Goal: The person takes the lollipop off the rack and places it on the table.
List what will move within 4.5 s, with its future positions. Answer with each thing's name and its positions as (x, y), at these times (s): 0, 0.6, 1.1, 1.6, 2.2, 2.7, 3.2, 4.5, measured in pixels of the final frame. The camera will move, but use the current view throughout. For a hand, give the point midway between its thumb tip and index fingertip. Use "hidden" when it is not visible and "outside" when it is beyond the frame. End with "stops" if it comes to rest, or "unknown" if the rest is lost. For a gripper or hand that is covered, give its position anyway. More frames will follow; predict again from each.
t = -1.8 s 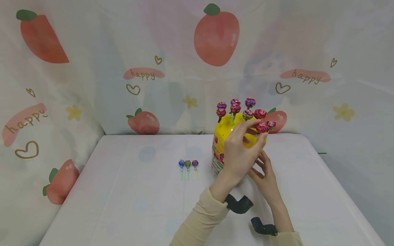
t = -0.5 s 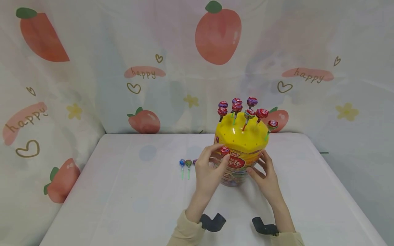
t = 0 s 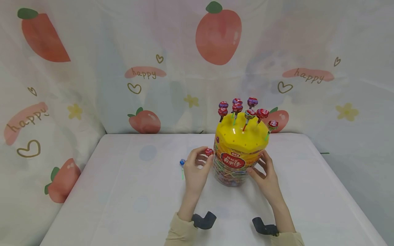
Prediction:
red lollipop with yellow stick: (209, 152) (192, 152) (181, 155) (177, 159) (176, 161) stops
left hand: (217, 151) (199, 152) (189, 154) (185, 158) (184, 160) (183, 161) (182, 160) (204, 140)

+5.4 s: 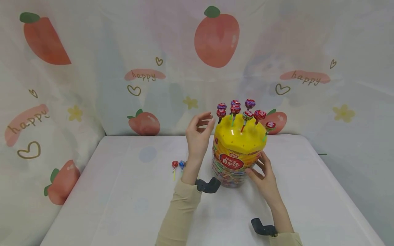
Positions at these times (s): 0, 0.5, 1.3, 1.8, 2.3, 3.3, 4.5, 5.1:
dark red lollipop with yellow stick: (221, 113) (221, 113) (220, 109) (214, 116) (204, 130) (186, 150) (167, 159) (168, 162)
left hand: (219, 117) (226, 113) (227, 110) (220, 115) (211, 129) (194, 149) (174, 158) (175, 161)

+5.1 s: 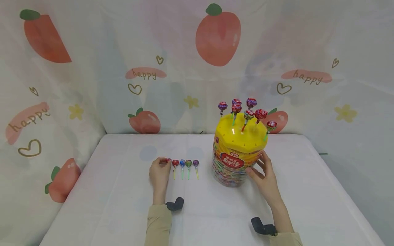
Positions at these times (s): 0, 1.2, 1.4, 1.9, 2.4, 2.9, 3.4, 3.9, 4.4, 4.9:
left hand: (176, 160) (174, 156) (177, 154) (189, 149) (203, 144) (220, 133) (234, 121) (240, 111) (245, 109) (244, 107)

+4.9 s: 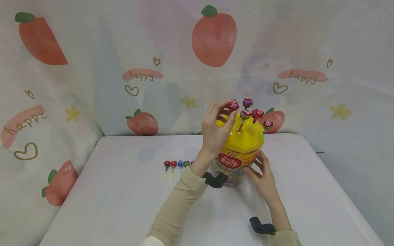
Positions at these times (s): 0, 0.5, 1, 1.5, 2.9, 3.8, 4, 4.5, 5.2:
dark red lollipop with green stick: (233, 106) (223, 118) (210, 133) (194, 147) (161, 158) (159, 161) stops
left hand: (241, 107) (231, 119) (217, 134) (202, 146) (169, 157) (167, 160) (167, 161) (165, 161) (166, 153)

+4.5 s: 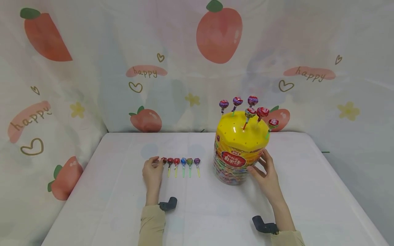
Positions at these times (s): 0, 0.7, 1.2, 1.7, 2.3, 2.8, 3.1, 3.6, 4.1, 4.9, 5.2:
green lollipop with red stick: (250, 112) (250, 112) (250, 112) (250, 112) (250, 112) (250, 112) (251, 111) (250, 115) (234, 142) (209, 160) (202, 164)
left hand: (168, 158) (169, 151) (186, 146) (217, 142) (242, 124) (257, 114) (258, 112) (256, 117) (242, 143) (216, 159) (210, 163)

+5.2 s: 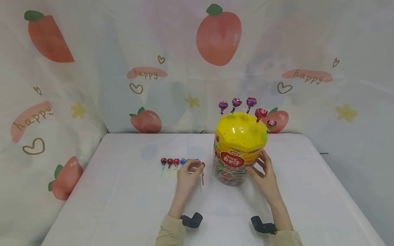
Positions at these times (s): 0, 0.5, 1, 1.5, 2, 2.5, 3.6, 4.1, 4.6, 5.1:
green lollipop with red stick: (202, 165) (197, 173) (198, 177) stops
left hand: (209, 164) (205, 171) (205, 176) (205, 175) (205, 165) (217, 159) (251, 130) (263, 119) (268, 114) (270, 113)

